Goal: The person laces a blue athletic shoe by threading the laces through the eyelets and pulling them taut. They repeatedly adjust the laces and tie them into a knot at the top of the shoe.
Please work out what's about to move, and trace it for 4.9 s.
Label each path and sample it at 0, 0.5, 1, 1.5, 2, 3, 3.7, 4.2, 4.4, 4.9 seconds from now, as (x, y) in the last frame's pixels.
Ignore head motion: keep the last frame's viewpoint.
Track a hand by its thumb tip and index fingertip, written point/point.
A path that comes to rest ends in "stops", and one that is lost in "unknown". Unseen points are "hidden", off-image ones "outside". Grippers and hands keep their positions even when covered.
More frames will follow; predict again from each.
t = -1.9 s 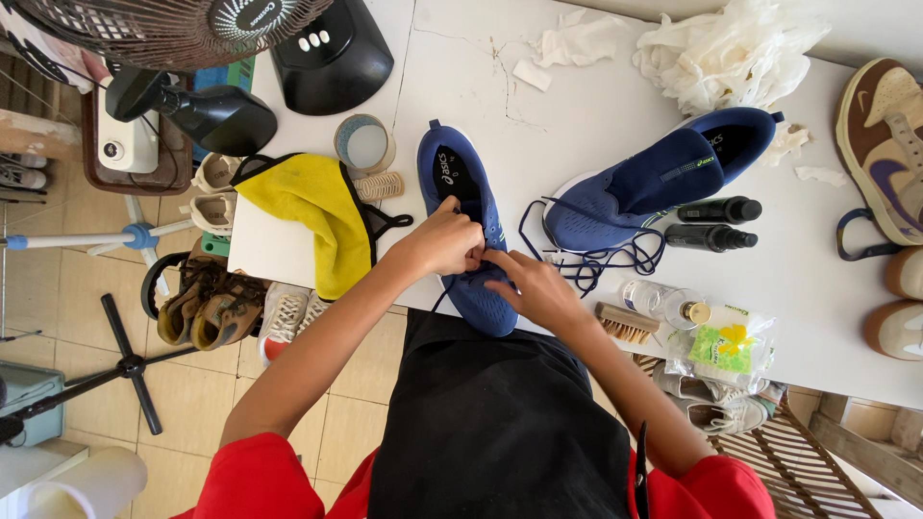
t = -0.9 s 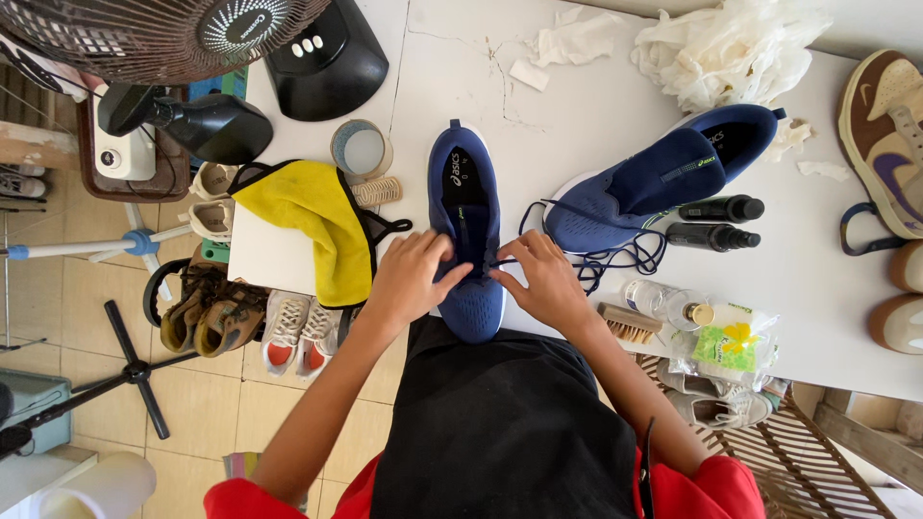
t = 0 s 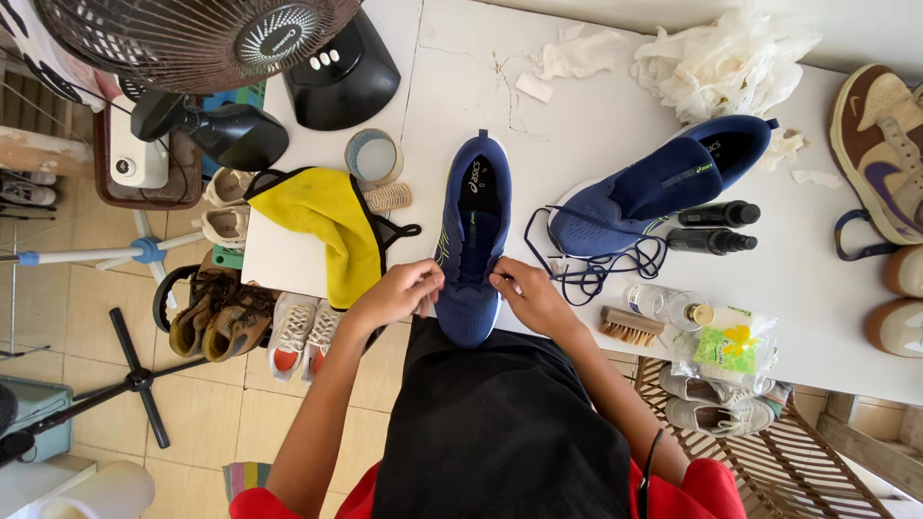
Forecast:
navy shoelace: (470, 280) (484, 302) (536, 407) outside outside hidden hidden hidden hidden hidden
left hand: (438, 279)/(441, 293) (438, 319)/(447, 334) (431, 347)/(446, 387) unknown
right hand: (493, 278)/(495, 286) (518, 326)/(500, 324) (619, 432)/(600, 429) unknown

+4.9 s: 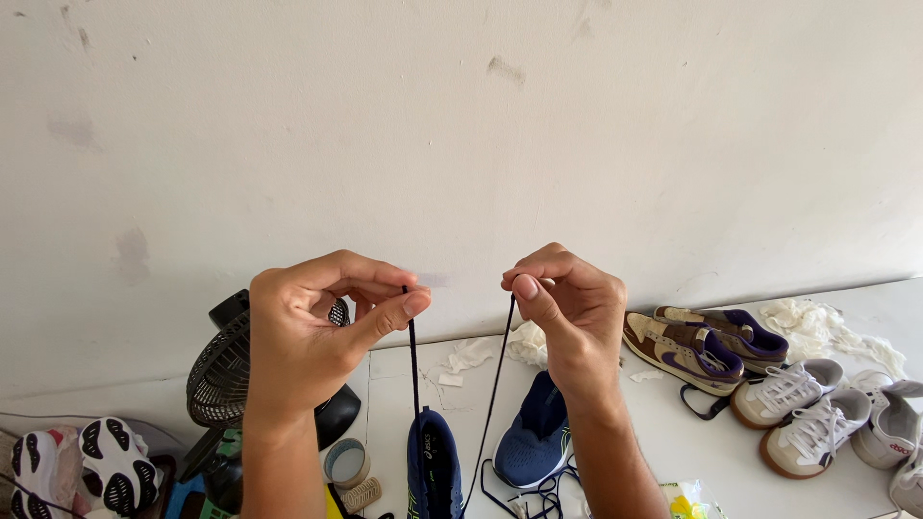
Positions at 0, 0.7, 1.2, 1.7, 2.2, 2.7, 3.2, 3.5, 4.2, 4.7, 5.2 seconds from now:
navy shoelace: (459, 404) outside outside outside outside outside (428, 518) outside outside outside outside
left hand: (427, 299)/(410, 289) outside outside outside outside (428, 509)/outside outside outside outside outside (434, 518)/(417, 509)
right hand: (518, 280)/(514, 285) (500, 516)/(503, 507) outside outside outside outside outside (469, 507)/(468, 496) outside outside (436, 505)/(443, 510)

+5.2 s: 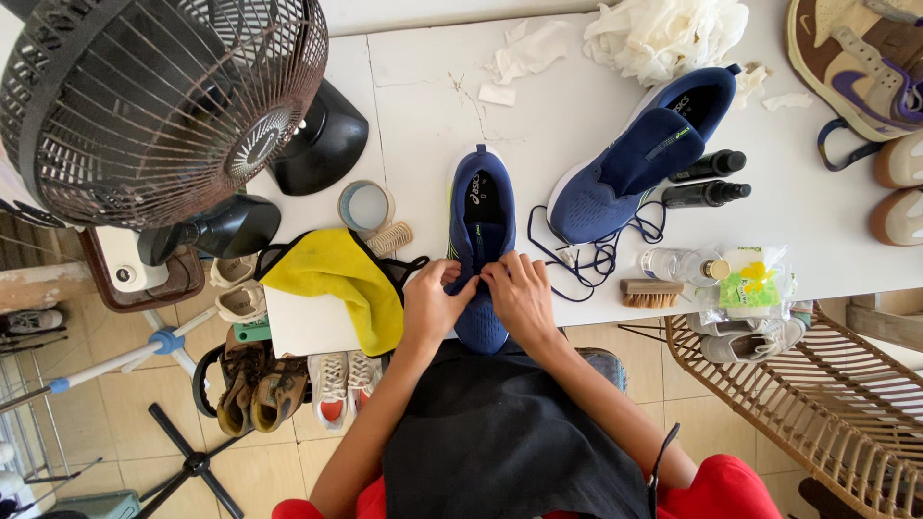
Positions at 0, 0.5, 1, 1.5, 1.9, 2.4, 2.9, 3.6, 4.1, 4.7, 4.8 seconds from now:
navy shoelace: (477, 283) (467, 280) (467, 279) (450, 284) (462, 299) (471, 293) (491, 277) (486, 278) (484, 277) (464, 276) (484, 278)
left hand: (478, 279)/(458, 267) (464, 281)/(457, 267) (467, 281)/(458, 266) (418, 279)/(422, 284) (437, 356)/(460, 344) (453, 382)/(441, 391) (482, 268)/(468, 273) (457, 277)/(463, 289) (465, 270)/(465, 279) (446, 277)/(436, 257) (469, 291)/(467, 260)
right hand: (482, 272)/(490, 275) (468, 272)/(473, 272) (466, 272)/(472, 272) (456, 301)/(481, 287) (471, 293)/(495, 286) (483, 294)/(497, 279) (510, 278)/(506, 267) (503, 254)/(505, 256) (499, 258)/(495, 256) (478, 291)/(470, 295) (493, 296)/(484, 298)

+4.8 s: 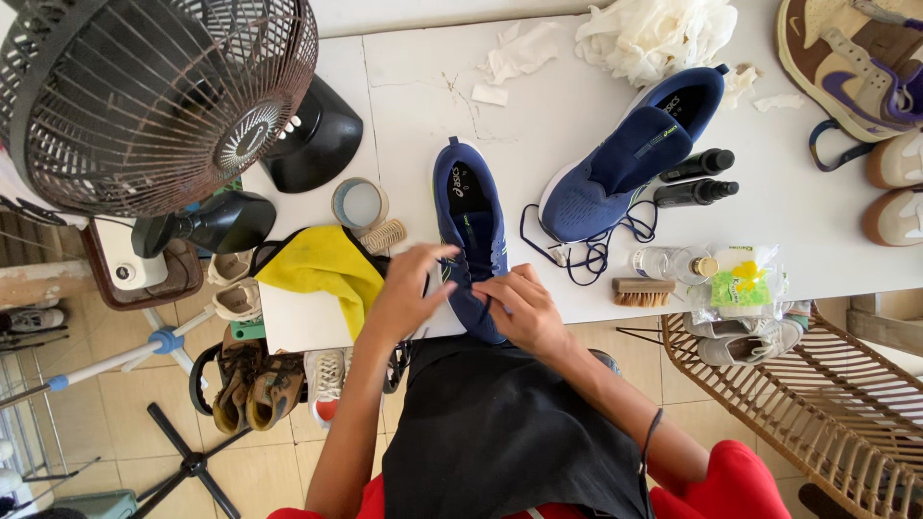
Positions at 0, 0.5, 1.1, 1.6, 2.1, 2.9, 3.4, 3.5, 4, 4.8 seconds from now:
navy shoelace: (473, 271) (493, 279) (480, 281) (486, 269) (491, 260) (492, 263) (491, 266) stops
left hand: (459, 285)/(458, 254) (450, 298)/(454, 272) (491, 304)/(496, 283) (497, 276)/(499, 269) (489, 248)/(484, 254) (495, 248)/(490, 254) (494, 263)/(492, 259) (496, 257)/(489, 243) (490, 261)/(472, 251) (491, 282)/(473, 281)
right hand: (482, 289)/(473, 291) (520, 279)/(519, 282) (491, 293)/(489, 292) (503, 273)/(496, 275) (513, 230)/(505, 222) (504, 258)/(506, 247) (503, 263)/(504, 252) (502, 262)/(504, 251) (502, 265)/(504, 257) (500, 262)/(509, 264)

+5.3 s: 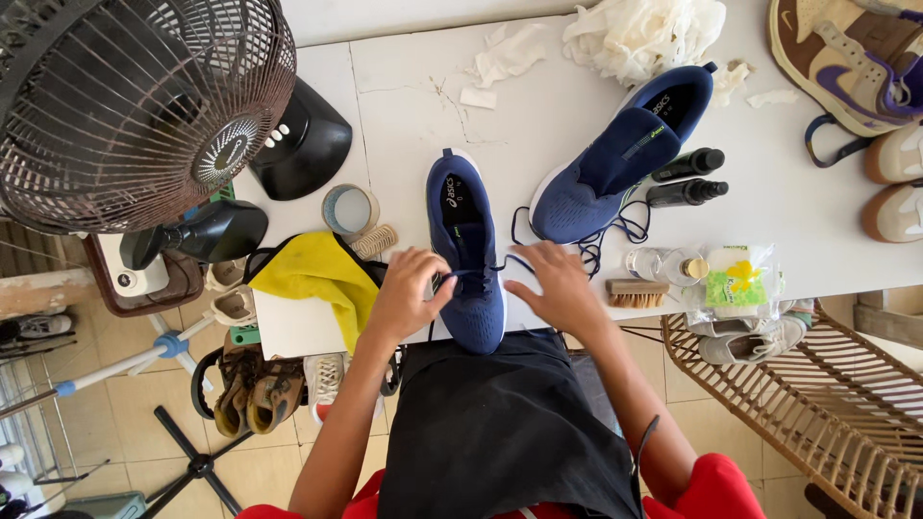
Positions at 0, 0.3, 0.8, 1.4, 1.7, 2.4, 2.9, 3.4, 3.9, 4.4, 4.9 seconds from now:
navy shoelace: (473, 275) (472, 280) (471, 280) (469, 279) (468, 281) (519, 455) (535, 512) (556, 509) outside outside (471, 299)
left hand: (453, 279)/(446, 279) (452, 288)/(449, 278) (449, 279)/(442, 279) (445, 272)/(435, 290) (395, 309)/(395, 328) (347, 384)/(419, 395) (519, 467)/(423, 396) unknown
right hand: (507, 282)/(509, 253) (502, 272)/(502, 288) (485, 273)/(497, 271) (489, 268)/(496, 271) (511, 286)/(510, 291) (620, 396)/(563, 388) (629, 262)/(665, 247) (758, 212)/(779, 201) (826, 234)/(817, 223) (692, 233)/(697, 194) (495, 293)/(485, 286)

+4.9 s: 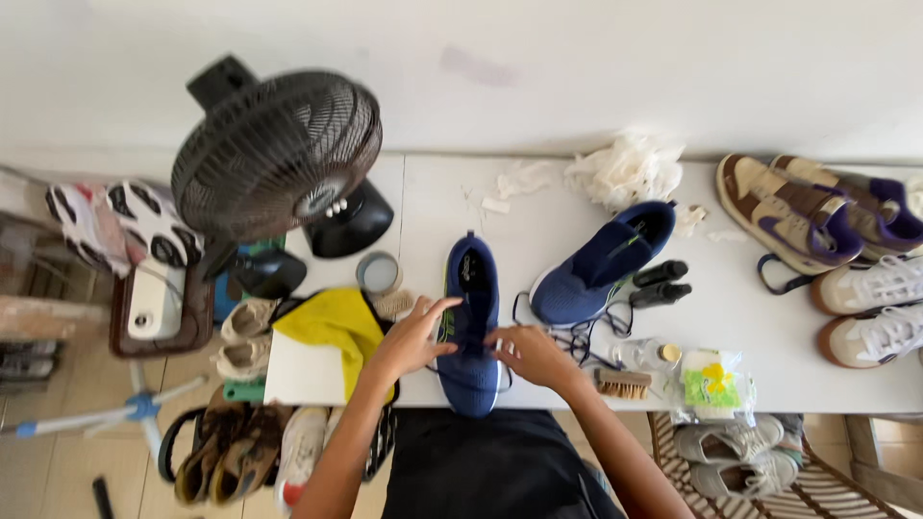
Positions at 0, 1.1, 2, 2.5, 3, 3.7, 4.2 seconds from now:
navy shoelace: (473, 353) (474, 339) (473, 342) (484, 337) stops
left hand: (457, 350)/(459, 302) (466, 360)/(464, 323) (464, 329)/(464, 326) (471, 333)/(464, 290) (459, 329)/(456, 335) (459, 327)/(449, 334) (431, 363)/(429, 389)
right hand: (495, 351)/(486, 345) (489, 339)/(485, 333) (483, 345)/(488, 341) (502, 344)/(503, 331) (503, 323)/(507, 314) (493, 327)/(496, 332) (508, 324)/(511, 336)

